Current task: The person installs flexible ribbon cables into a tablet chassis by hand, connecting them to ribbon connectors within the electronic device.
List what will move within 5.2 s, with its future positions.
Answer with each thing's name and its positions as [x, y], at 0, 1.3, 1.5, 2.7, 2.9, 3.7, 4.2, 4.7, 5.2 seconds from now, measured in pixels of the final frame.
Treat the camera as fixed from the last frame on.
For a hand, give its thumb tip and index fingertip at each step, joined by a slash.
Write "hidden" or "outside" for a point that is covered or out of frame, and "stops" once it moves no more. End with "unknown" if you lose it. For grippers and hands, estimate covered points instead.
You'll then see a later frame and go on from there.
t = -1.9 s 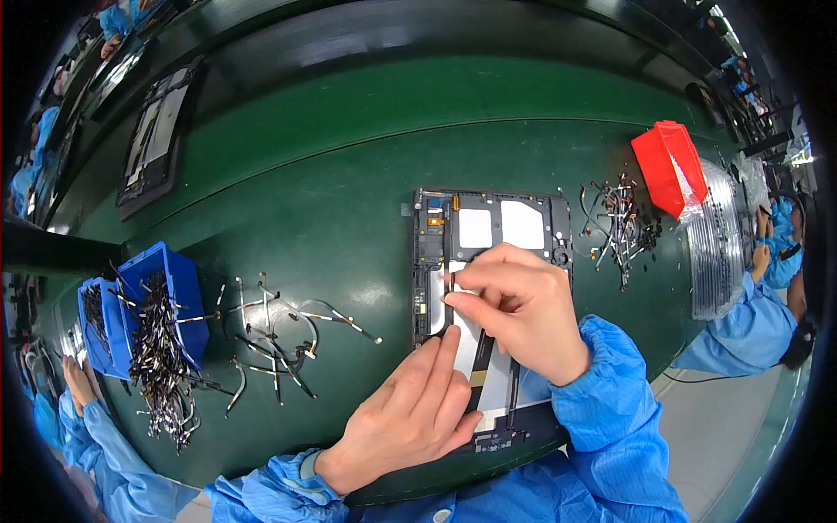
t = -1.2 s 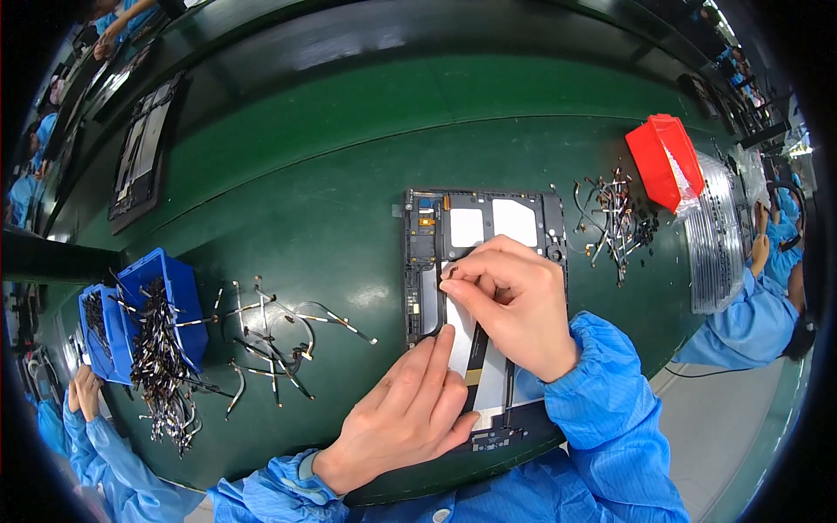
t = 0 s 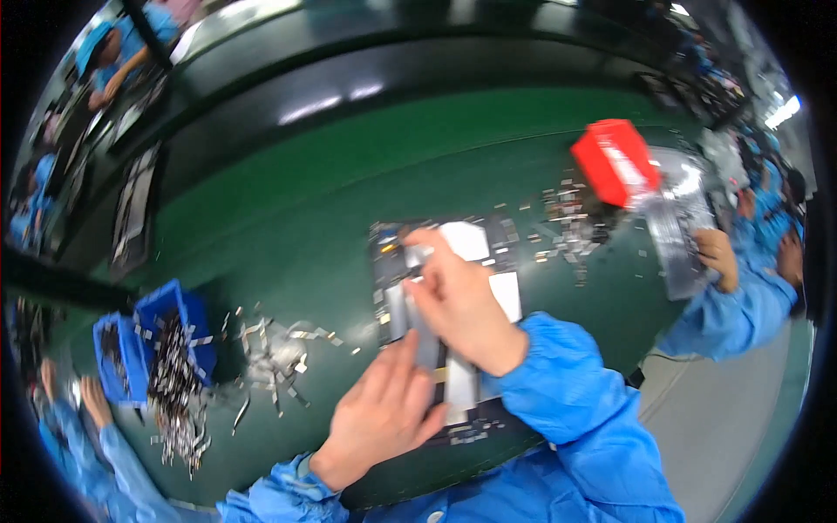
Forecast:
black tablet chassis: [447, 329] [322, 117] [315, 120] [248, 146] stops
pile of ribbon cables with gold connectors: [570, 222] [570, 222] [570, 222] [570, 222] [570, 222] [570, 222] [509, 237] [497, 238] [485, 245]
left hand: [440, 405]/[415, 381] [353, 415]/[324, 377] [332, 417]/[297, 375] [228, 437]/[213, 427] [249, 455]/[229, 434] [467, 331]/[482, 304] [520, 312]/[523, 292] [489, 330]/[499, 291] [487, 340]/[495, 292]
right hand: [408, 284]/[410, 237] [360, 101]/[367, 78] [355, 108]/[356, 80] [304, 425]/[266, 412] [285, 422]/[254, 411] [456, 353]/[449, 293] [602, 266]/[601, 257] [530, 316]/[513, 284] [550, 322]/[549, 287]

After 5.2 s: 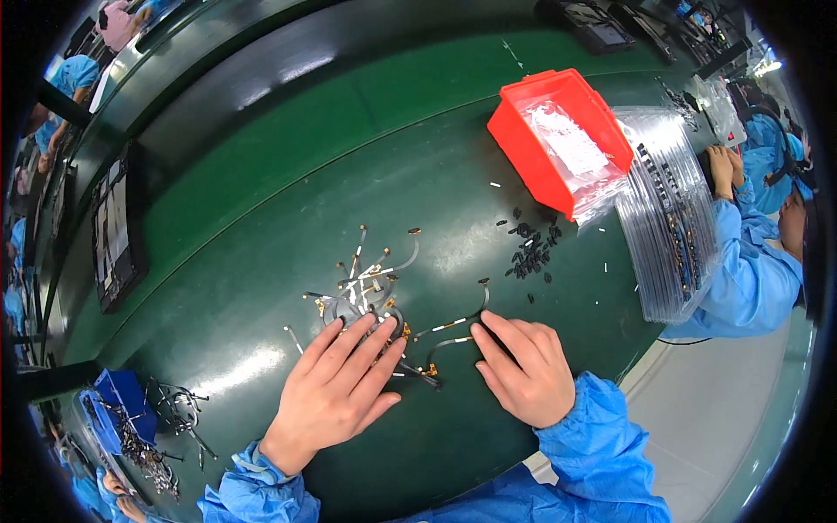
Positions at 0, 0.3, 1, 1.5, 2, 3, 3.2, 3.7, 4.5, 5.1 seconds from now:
pile of ribbon cables with gold connectors: [358, 303] [345, 318] [330, 329] [335, 342] [348, 362] stops
curved black ribbon cable: [458, 340] [456, 368] [444, 380] [445, 394] [469, 365] [464, 363] [464, 364] [462, 348] [460, 351] [470, 358]
small black rubber cap: hidden hidden hidden hidden hidden [527, 291] [522, 300] [546, 328] [534, 326] [474, 326]
left hand: [393, 397]/[399, 343] [380, 411]/[386, 360] [380, 430]/[381, 382] [407, 452]/[407, 409] [409, 460]/[405, 425] [460, 434]/[456, 391] [473, 435]/[466, 390] [489, 417]/[486, 373] [489, 417]/[482, 372] [497, 416]/[480, 378]
right hand: [486, 368]/[479, 330] [490, 398]/[486, 365] [451, 422]/[447, 389] [457, 420]/[439, 392] [470, 372]/[455, 340] [532, 324]/[534, 301] [528, 312]/[530, 297] [552, 346]/[550, 333] [550, 340]/[538, 328] [495, 347]/[484, 327]

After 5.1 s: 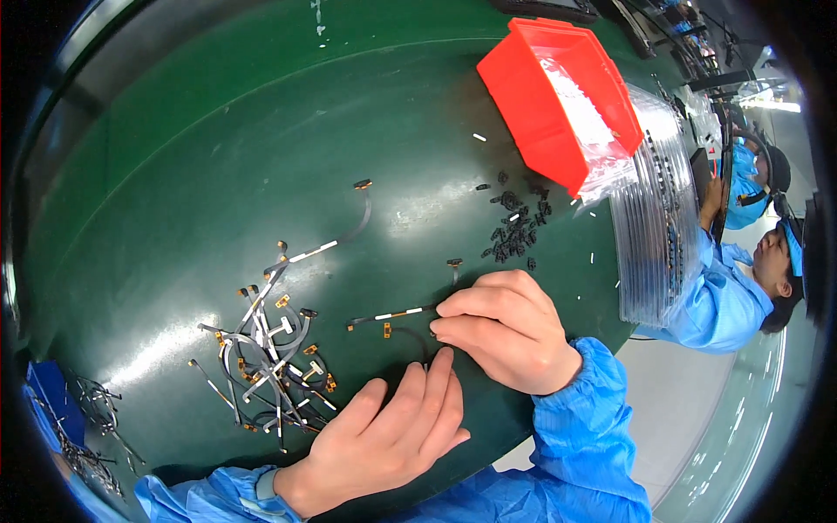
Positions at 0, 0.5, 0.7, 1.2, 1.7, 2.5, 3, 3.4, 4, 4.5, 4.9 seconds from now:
pile of ribbon cables with gold connectors: [268, 362] [268, 362] [268, 362] [268, 362] [268, 362] [268, 362] [268, 362] [268, 362] [268, 362] [306, 324] [420, 282]
curved black ribbon cable: [424, 353] [427, 356] [430, 357] [408, 357] [412, 350] [412, 355] [427, 358] [438, 360] [425, 351] [427, 357] [512, 363]
curved black ribbon cable: [408, 311] [408, 311] [408, 311] [408, 311] [408, 311] [408, 311] [408, 311] [408, 311] [411, 309] [474, 202] hidden
small black rubber cap: [434, 318] [433, 334] [435, 335] [434, 336] [434, 336] hidden hidden hidden hidden hidden hidden
small black rubber cap: hidden hidden hidden [540, 263] [526, 266] [395, 334] [381, 329] [401, 340] [390, 334] hidden hidden
left hand: [457, 424]/[437, 380] [460, 425]/[434, 387] [462, 428]/[442, 386] [440, 425]/[429, 382] [437, 417]/[434, 377] [446, 421]/[420, 370] [463, 433]/[424, 382] [470, 431]/[439, 375] [454, 442]/[418, 399] [394, 397]/[352, 321] [362, 380]/[360, 313]
right hand: [457, 342]/[445, 318] [471, 352]/[447, 327] [480, 361]/[454, 330] [548, 280]/[549, 257] [525, 280]/[534, 260] [432, 349]/[402, 335] [423, 338]/[393, 330] [459, 341]/[419, 323] [463, 293]/[467, 250] [548, 241]/[557, 225] [588, 344]/[581, 327]

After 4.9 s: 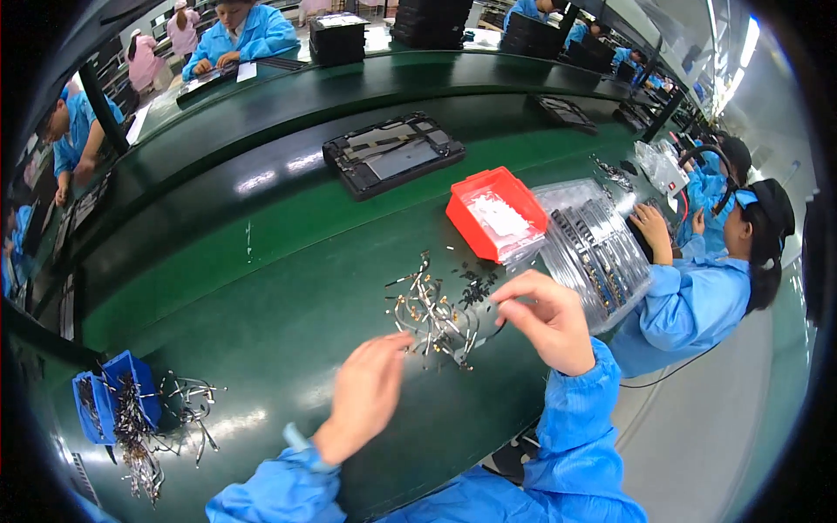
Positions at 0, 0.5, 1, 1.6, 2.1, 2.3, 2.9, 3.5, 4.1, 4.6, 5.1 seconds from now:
black tablet chassis: [394, 154] [394, 154] [394, 154] [394, 154] [394, 154] [394, 154] [394, 154] [394, 154] [353, 307] [343, 419] [343, 419]
curved black ribbon cable: [481, 340] [370, 407] [358, 416] [375, 421] [337, 450] [341, 451] [394, 403] [277, 200] [314, 359] [365, 477] [330, 435]
left hand: [407, 362]/[406, 332] [334, 455]/[357, 433] [319, 462]/[337, 439] [356, 457]/[372, 445] [381, 481]/[384, 471] [387, 482]/[388, 474] [364, 447]/[387, 426] [273, 214]/[283, 212] [372, 492]/[385, 489] [333, 514]/[342, 504] [308, 488]/[298, 477]
right hand: [503, 309]/[493, 299] [332, 403]/[311, 386] [346, 433]/[336, 424] [390, 432]/[384, 423] [397, 485]/[397, 469] [406, 478]/[409, 467] [523, 206]/[524, 200] [413, 150]/[415, 132] [364, 224]/[348, 195] [359, 396]/[336, 386] [317, 443]/[310, 434]

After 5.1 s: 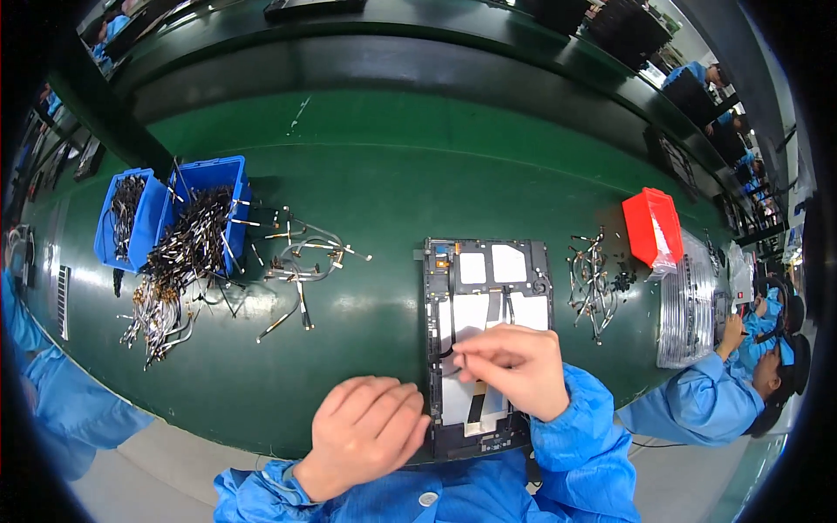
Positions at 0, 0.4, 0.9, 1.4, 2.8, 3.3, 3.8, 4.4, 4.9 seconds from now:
black tablet chassis: [488, 345] [488, 345] [488, 345] [488, 345] [488, 345] [488, 345] [488, 345] [486, 333] [463, 110]
curved black ribbon cable: [441, 357] [444, 362] [443, 364] [444, 361] [452, 342] [450, 340] [452, 332] [446, 309] hidden
left hand: [419, 413]/[417, 397] [418, 404]/[427, 378] [411, 393]/[424, 373] [392, 389]/[426, 360] [464, 406]/[449, 385] [468, 405]/[445, 391] [461, 404]/[450, 385] [439, 410]/[422, 342] [315, 264]/[322, 224]
right hand: [462, 362]/[456, 349] [455, 349]/[454, 341] [453, 351]/[452, 343] [452, 352]/[451, 343] [457, 328]/[458, 315] [455, 328]/[458, 290] [456, 304]/[468, 269] [555, 366]/[582, 319] [516, 115]/[527, 103]

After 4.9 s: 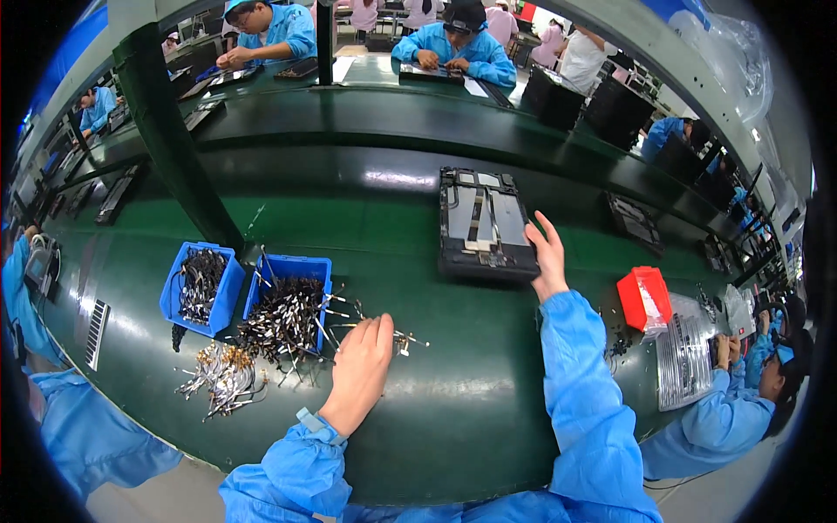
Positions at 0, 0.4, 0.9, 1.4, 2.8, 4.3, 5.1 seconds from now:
black tablet chassis: [487, 225] [470, 204] [498, 198] stops
black tablet chassis: [633, 221] [633, 221] [633, 221] [633, 221] [633, 221] [569, 204] [496, 377]
curved black ribbon cable: [403, 337] [412, 339] [434, 353] [456, 367] [448, 392] [464, 386] [485, 445]
left hand: [376, 348]/[384, 317] [384, 356]/[396, 331] [433, 371]/[446, 351] [447, 392]/[461, 388] [437, 420]/[447, 398] [458, 413]/[465, 392] [474, 469]/[483, 460]
right hand: [526, 225]/[534, 211] [504, 221]/[507, 200] [437, 369]/[433, 357] [475, 356]/[471, 339] [592, 313]/[589, 306] [625, 205]/[620, 206] [544, 337]/[550, 305]

